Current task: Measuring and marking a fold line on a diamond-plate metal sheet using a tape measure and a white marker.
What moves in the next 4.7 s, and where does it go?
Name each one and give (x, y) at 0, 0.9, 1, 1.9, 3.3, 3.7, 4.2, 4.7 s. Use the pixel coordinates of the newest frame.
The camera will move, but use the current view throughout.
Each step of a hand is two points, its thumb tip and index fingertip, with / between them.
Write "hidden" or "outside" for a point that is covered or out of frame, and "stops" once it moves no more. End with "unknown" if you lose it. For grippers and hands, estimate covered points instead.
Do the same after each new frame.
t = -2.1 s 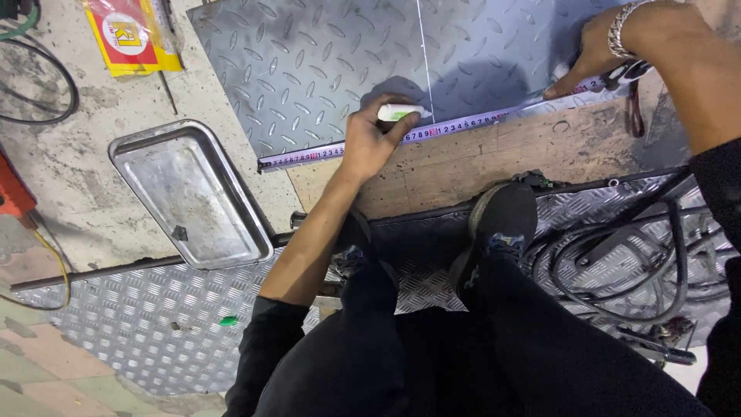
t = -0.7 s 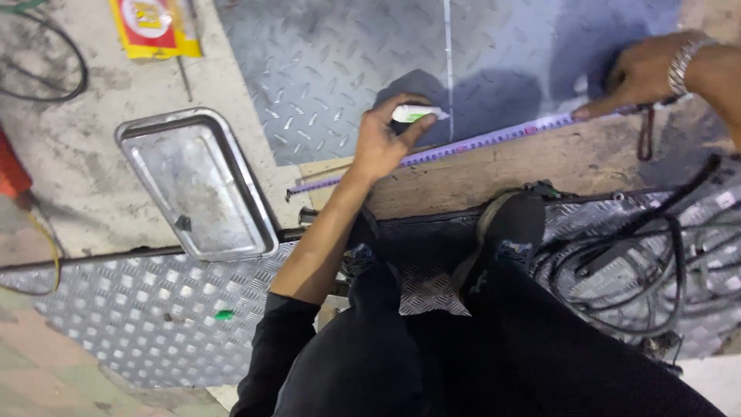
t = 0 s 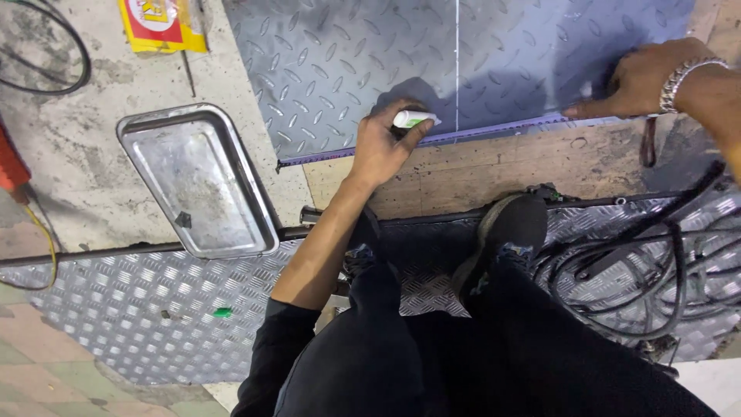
diamond-plate metal sheet: (449, 64) (449, 64) (449, 64) (449, 64) (442, 101) (549, 94) outside outside
tape measure: (646, 107) (652, 105) (655, 103) (657, 106) (644, 174) (727, 257) outside outside
white marker pen: (415, 119) (428, 135) (428, 135) (422, 136) (200, 158) (153, 74) outside outside
left hand: (431, 126)/(426, 109) (443, 144)/(439, 126) (443, 143)/(439, 127) (436, 140)/(433, 124) (215, 149)/(210, 148) (203, 59)/(169, 46) outside outside
right hand: (570, 125)/(647, 116) (562, 132)/(611, 108) (564, 131)/(612, 109) (566, 134)/(613, 117) (696, 129)/(682, 127) outside outside outside

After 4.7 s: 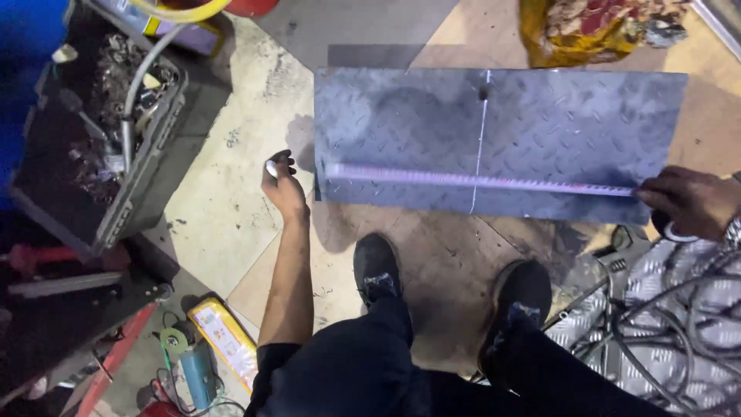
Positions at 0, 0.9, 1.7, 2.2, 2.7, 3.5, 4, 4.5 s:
tape measure: (674, 225) (597, 179) (612, 170) (621, 180) (664, 185) (637, 192) (648, 198) (668, 210)
white marker pen: (272, 169) (373, 141) (426, 144) (424, 143) (428, 144) (423, 134) (417, 144) (440, 159)
left hand: (284, 162)/(290, 153) (367, 129)/(380, 134) (439, 143)/(439, 136) (437, 140)/(435, 137) (438, 142)/(438, 136) (432, 132)/(431, 129) (425, 141)/(426, 140) (452, 159)/(449, 154)
right hand: (644, 196)/(645, 194) (586, 174)/(595, 168) (590, 167)/(602, 162) (614, 203)/(618, 170) (659, 213)/(648, 185) (616, 189)/(626, 188) (628, 194)/(637, 189) (646, 201)/(649, 195)

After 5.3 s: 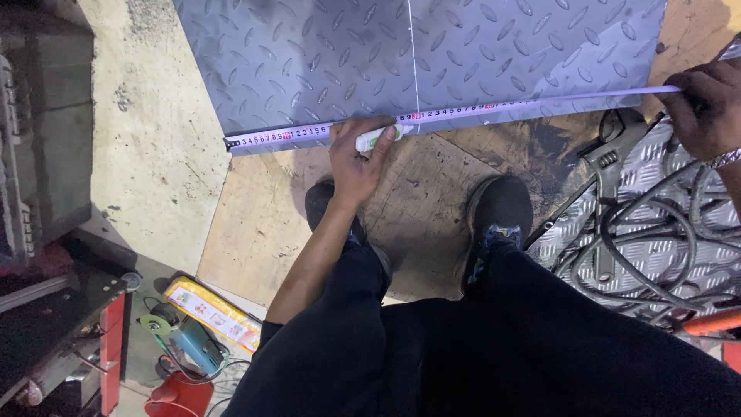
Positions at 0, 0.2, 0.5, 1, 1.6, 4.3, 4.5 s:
white marker pen: (380, 137) (382, 138) (383, 140) (381, 141) (379, 139) (349, 142) (347, 142)
left hand: (397, 133)/(393, 121) (398, 133)/(394, 121) (400, 135)/(396, 121) (397, 134)/(395, 121) (395, 133)/(394, 121) (350, 138)/(352, 126) (350, 138)/(351, 126)

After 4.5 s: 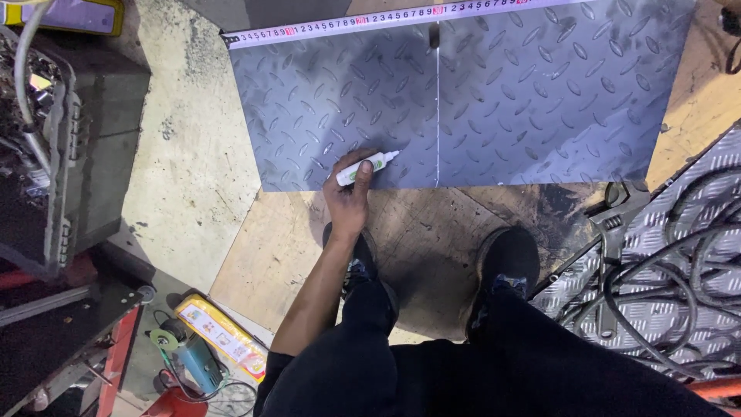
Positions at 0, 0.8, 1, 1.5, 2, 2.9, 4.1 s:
tape measure: hidden hidden (696, 222) (437, 287) (430, 273) (342, 248) (224, 263)
white marker pen: (365, 168) (361, 181) (356, 193) (314, 311) (326, 305) (297, 290) (320, 295)
rectangular steel tray: hidden hidden hidden (349, 383) (349, 383) (349, 383) (234, 365)
left hand: (368, 164)/(370, 154) (357, 178)/(365, 165) (353, 191)/(362, 175) (309, 305)/(319, 301) (310, 304)/(323, 295) (285, 294)/(299, 286) (236, 391)/(246, 378)

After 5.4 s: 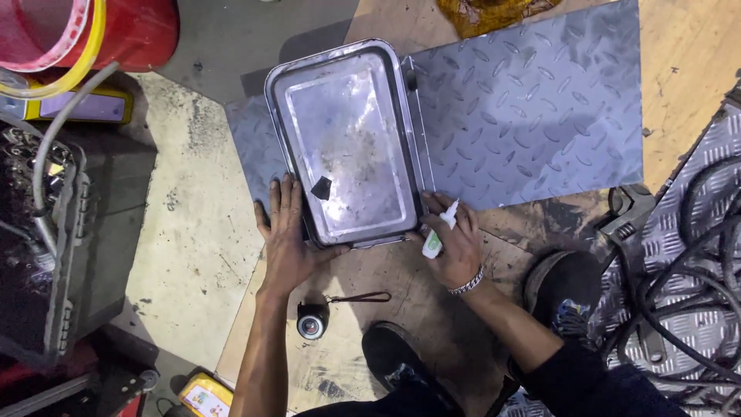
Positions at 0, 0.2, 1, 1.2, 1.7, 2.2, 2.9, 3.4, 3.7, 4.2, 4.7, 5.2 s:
white marker pen: (439, 233) (441, 236) (441, 234) (441, 234) (440, 235) (439, 234) (459, 247) (444, 258) (444, 260) (443, 266) stops
right hand: (405, 231)/(420, 218) (405, 229)/(420, 218) (411, 226)/(421, 219) (411, 227)/(421, 219) (411, 227)/(419, 218) (410, 228)/(420, 220) (423, 235)/(439, 228) (414, 246)/(426, 241) (417, 248)/(426, 244) (415, 257)/(427, 248) stops

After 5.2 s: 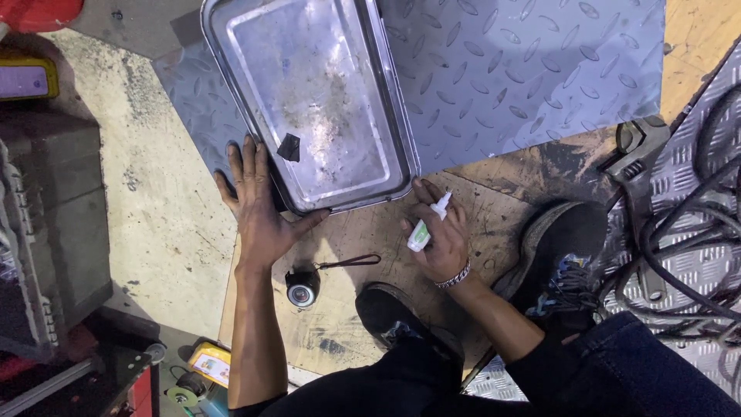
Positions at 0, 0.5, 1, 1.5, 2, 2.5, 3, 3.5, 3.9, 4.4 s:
white marker pen: (427, 225) (424, 222) (423, 217) (450, 100) (419, 40) (418, 45) (428, 97) (430, 98) (437, 133) (439, 167)
left hand: (333, 214)/(264, 143) (330, 177)/(294, 132) (355, 135)/(327, 45) (350, 136)/(337, 22) (354, 143)/(346, 28) (358, 143)/(351, 29) (359, 145)/(351, 33) (362, 147)/(353, 34) (362, 143)/(352, 31) (361, 139)/(351, 28)
right hand: (398, 218)/(408, 207) (398, 215)/(406, 205) (399, 214)/(406, 203) (430, 91)/(429, 73) (403, 21)/(403, 13) (398, 26)/(402, 20) (410, 75)/(407, 74) (409, 78)/(410, 78) (418, 116)/(414, 113) (423, 152)/(421, 146)

